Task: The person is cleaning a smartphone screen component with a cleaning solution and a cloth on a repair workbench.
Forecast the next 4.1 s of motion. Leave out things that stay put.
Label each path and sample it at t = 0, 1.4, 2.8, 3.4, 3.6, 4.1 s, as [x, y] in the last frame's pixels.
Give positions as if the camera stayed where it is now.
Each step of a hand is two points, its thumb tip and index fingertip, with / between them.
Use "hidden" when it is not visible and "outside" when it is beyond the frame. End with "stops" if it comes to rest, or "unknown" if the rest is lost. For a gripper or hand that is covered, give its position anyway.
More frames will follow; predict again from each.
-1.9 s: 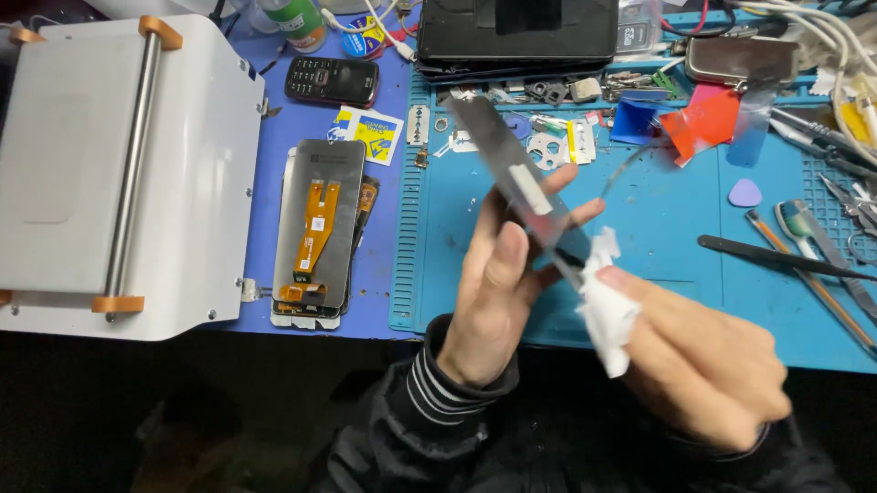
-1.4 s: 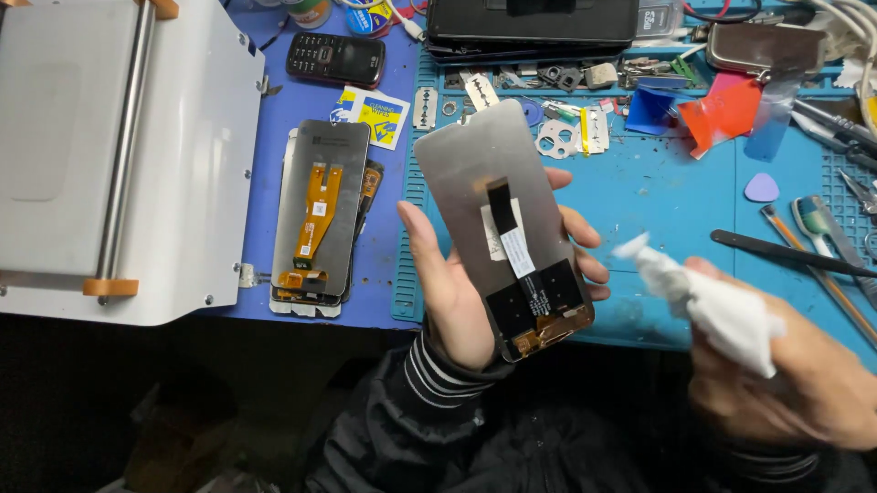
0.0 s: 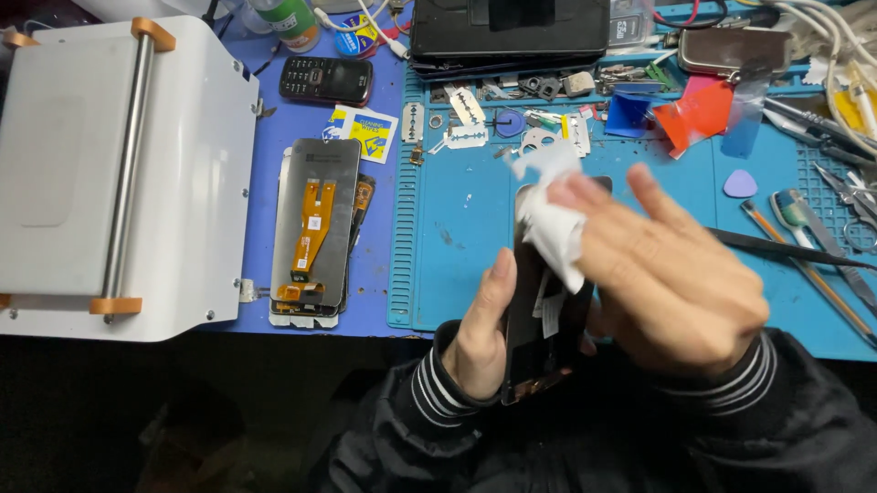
smartphone screen panel with silver back and black flex cable: [545, 308] [345, 338] [256, 408] [262, 411] [254, 418] [281, 411]
white cleaning wipe: [551, 219] [773, 306] [314, 311] [321, 315] [314, 329] [342, 327]
dirty grey rag: hidden hidden hidden [492, 278] [499, 271] [602, 253]
left hand: [504, 256]/[565, 247] [279, 322]/[402, 289] [176, 407]/[249, 327] [183, 410]/[245, 332] [179, 415]/[290, 327] [206, 407]/[330, 320]
right hand: [576, 270]/[546, 230] [803, 313]/[801, 299] unknown

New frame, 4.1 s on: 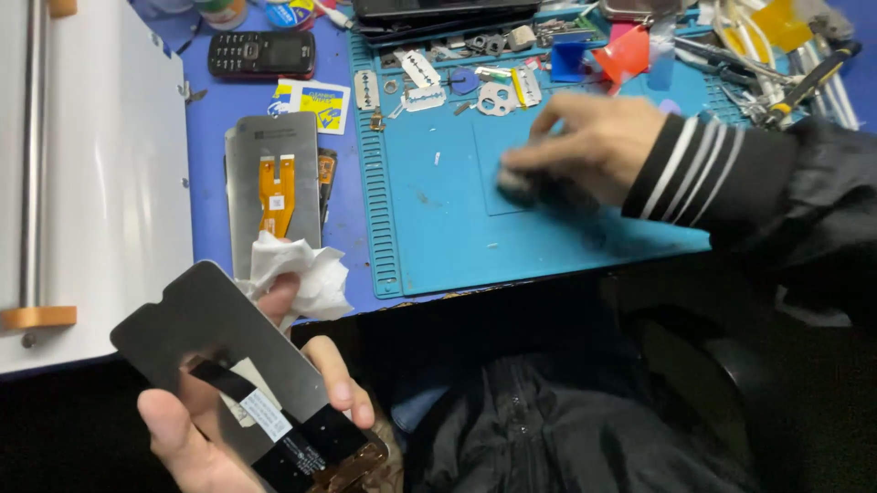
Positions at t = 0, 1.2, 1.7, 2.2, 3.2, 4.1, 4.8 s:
smartphone screen panel with silver back and black flex cable: [247, 383] [326, 337] [423, 284] [417, 262] [492, 173] [533, 175] [500, 229]
white cleaning wipe: [302, 277] [387, 245] [493, 195] [480, 171] [658, 154] [674, 152] [675, 153]
dirty grey rag: [537, 181] [771, 245] [726, 106] [768, 143] [768, 58] stops
left hand: [148, 392]/[284, 277] [258, 339]/[315, 247] [383, 252]/[458, 202] [375, 221]/[461, 180] [535, 140]/[486, 109] [455, 126]/[440, 115] [511, 245]/[493, 118]
right hand: [555, 176]/[520, 173] [606, 184]/[549, 192] [795, 88]/[762, 45] [740, 168]/[768, 177] [690, 151]/[695, 128] [705, 132]/[720, 121] [709, 131]/[722, 120]

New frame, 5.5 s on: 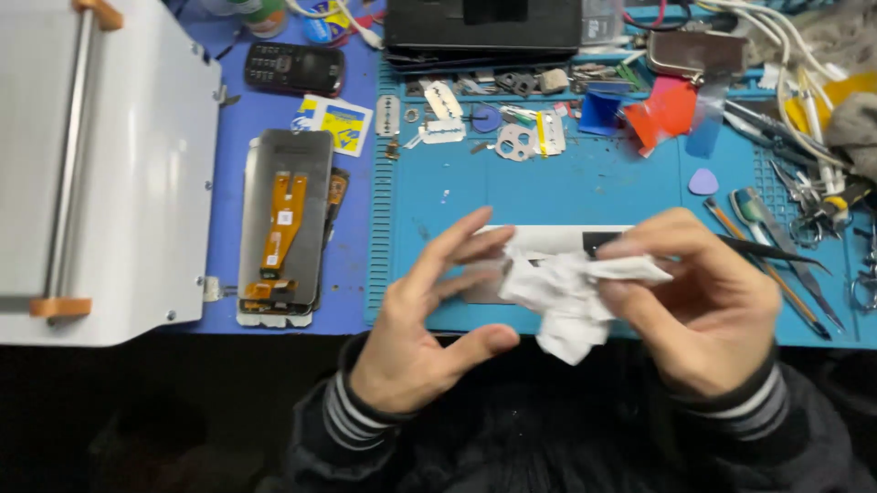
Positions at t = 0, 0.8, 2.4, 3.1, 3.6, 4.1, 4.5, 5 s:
white cleaning wipe: [569, 294] [429, 254] [255, 288] [251, 338] [268, 338] [262, 310] [293, 308] [503, 315]
clear spray bottle: outside outside [8, 52] [368, 401] [264, 110] outside outside outside
left hand: [513, 334]/[485, 214] [333, 283]/[348, 220] [261, 302]/[224, 272] [248, 365]/[240, 320] [253, 356]/[250, 320] [247, 326]/[246, 297] [277, 321]/[271, 289] [477, 323]/[503, 274]
right hand: [605, 276]/[612, 254] [427, 290]/[456, 297] unknown

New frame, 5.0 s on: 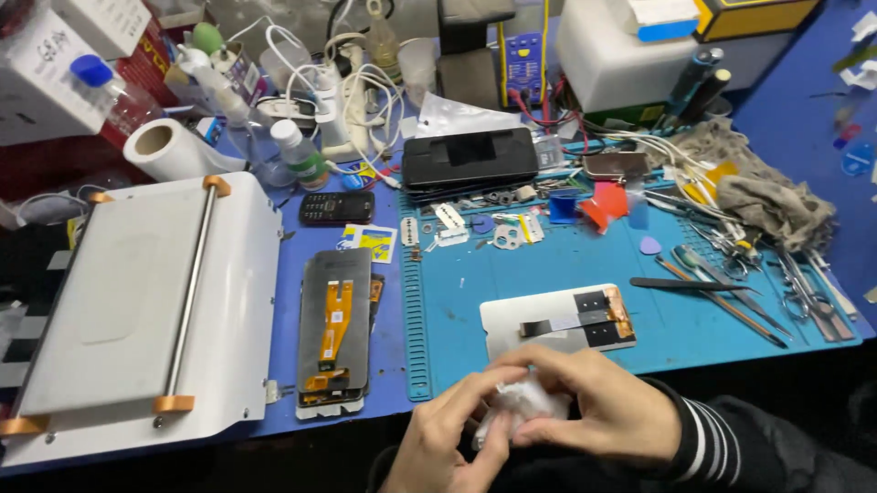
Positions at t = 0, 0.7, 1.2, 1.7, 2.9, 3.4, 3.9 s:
white cleaning wipe: [521, 405] [592, 397] [639, 370] [677, 414] [642, 357] [579, 355] [576, 355]
left hand: [502, 417]/[513, 371] [581, 362]/[573, 351] [621, 395]/[623, 358] [627, 430]/[627, 405] [650, 394]/[666, 382] [654, 408]/[658, 384] [660, 412]/[660, 380]
right hand: [512, 444]/[489, 378] [599, 398]/[601, 398] [638, 378]/[628, 372] [674, 423]/[664, 404] [624, 358]/[612, 347] [602, 355]/[582, 349] [599, 343]/[575, 344]

